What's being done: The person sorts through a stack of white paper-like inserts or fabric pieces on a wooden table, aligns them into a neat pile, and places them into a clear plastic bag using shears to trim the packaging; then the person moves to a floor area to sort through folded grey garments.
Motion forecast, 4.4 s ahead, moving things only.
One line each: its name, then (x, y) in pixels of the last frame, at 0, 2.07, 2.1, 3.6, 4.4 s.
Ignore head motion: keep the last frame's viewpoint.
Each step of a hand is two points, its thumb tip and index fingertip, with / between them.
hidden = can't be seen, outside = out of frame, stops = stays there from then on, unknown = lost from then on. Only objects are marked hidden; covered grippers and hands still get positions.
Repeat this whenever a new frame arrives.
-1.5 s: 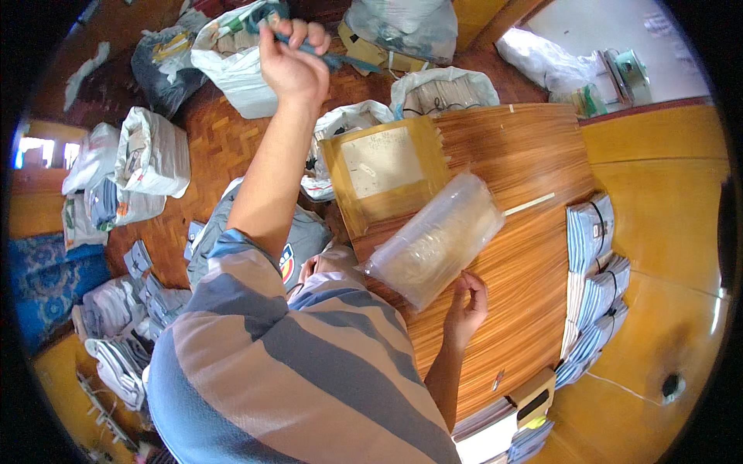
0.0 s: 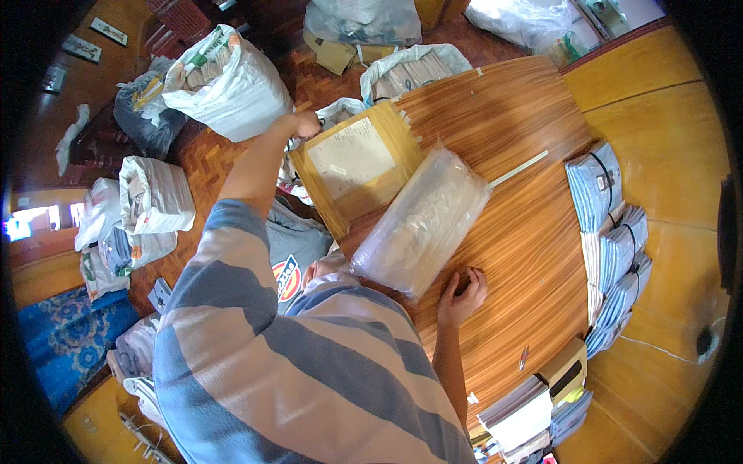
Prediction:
left hand: (327, 130)/(323, 129) (417, 216)/(418, 241) (418, 216)/(417, 240) (333, 98)/(336, 121) (362, 171)/(355, 152)
right hand: (460, 277)/(471, 272) (401, 248)/(407, 241) (397, 252)/(402, 243) (460, 335)/(459, 332) (500, 360)/(511, 360)

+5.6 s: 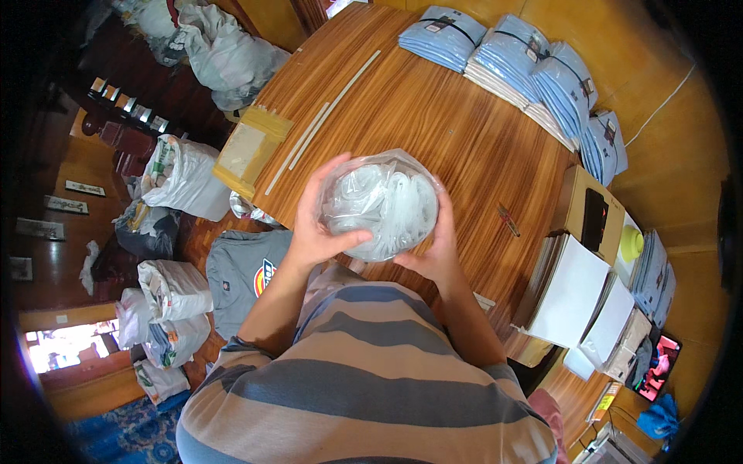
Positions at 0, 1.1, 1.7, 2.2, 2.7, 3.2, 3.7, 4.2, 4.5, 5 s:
clear pack of plastic bags: (378, 206) (365, 212) (370, 207) (370, 185) (374, 183) (340, 145) (425, 149) (525, 168) (542, 161) (531, 186)
small thread snips: (509, 220) (509, 220) (509, 220) (509, 220) (509, 220) (509, 220) (507, 218) (483, 254) stops
left hand: (373, 234)/(348, 158) (340, 192)/(346, 161) (372, 269)/(352, 175) (348, 242)/(368, 158) (352, 228)/(383, 179) (313, 153)/(347, 124) (409, 127)/(419, 135) (523, 143)/(517, 151) (533, 158)/(528, 137) (495, 171)/(529, 167)
right hand: (390, 250)/(431, 180) (370, 178)/(372, 175) (398, 189)/(405, 161) (361, 233)/(419, 180) (415, 222)/(437, 191) (404, 252)/(435, 246) (490, 231)/(511, 228) (471, 257)/(485, 258) stops

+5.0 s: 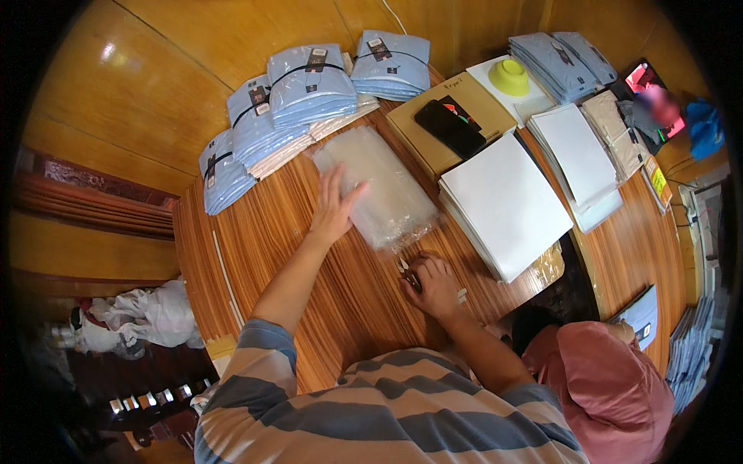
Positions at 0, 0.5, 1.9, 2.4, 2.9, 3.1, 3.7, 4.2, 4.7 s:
clear pack of plastic bags: (376, 188) (383, 168) (375, 168) (375, 168) (375, 168) (375, 168) hidden hidden hidden
stack of grey Dickies T-shirts: (348, 422) (348, 422) (348, 422) (348, 422) (348, 422) (348, 422) (348, 422) (347, 423) (329, 423)
left hand: (351, 208)/(359, 178) (377, 173)/(350, 175) (293, 314)/(270, 309) (293, 302)/(274, 299) (370, 433)/(369, 426) (437, 458)/(446, 458) (399, 440)/(410, 437) (367, 427)/(383, 452) (347, 429)/(353, 453)
right hand: (407, 280)/(414, 268) (408, 280)/(414, 267) (439, 144)/(433, 139) (390, 137)/(399, 127) (353, 394)/(350, 390) (359, 411)/(354, 406) (333, 426)/(324, 420) (324, 407)/(310, 387) (313, 402)/(304, 380)

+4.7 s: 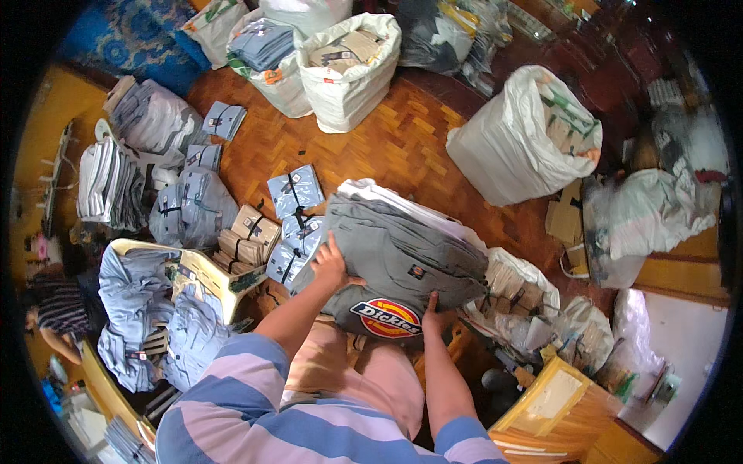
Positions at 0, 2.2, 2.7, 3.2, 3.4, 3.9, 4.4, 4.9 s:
stack of grey Dickies T-shirts: (392, 269) (401, 256) stops
left hand: (363, 285)/(327, 234) (260, 380)/(262, 373) (223, 361)/(228, 356) (245, 361)/(246, 358) (257, 362)/(258, 357) (245, 367)/(248, 366) (226, 337)/(231, 336) (271, 391)/(279, 392)

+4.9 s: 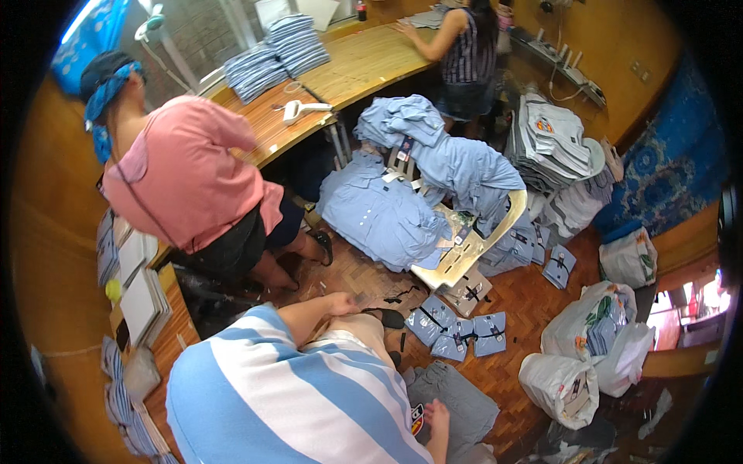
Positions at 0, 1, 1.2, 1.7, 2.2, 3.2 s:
left hand: (355, 310)/(348, 312) (317, 293)/(315, 299) (341, 282)/(340, 286) (350, 243)/(394, 253) (276, 388)/(295, 377) (334, 420)/(330, 420)
right hand: (433, 401)/(431, 400) (411, 410)/(411, 413) (399, 433)/(394, 437) (307, 300)/(304, 261) (312, 375)/(290, 362) (273, 346)/(271, 341)

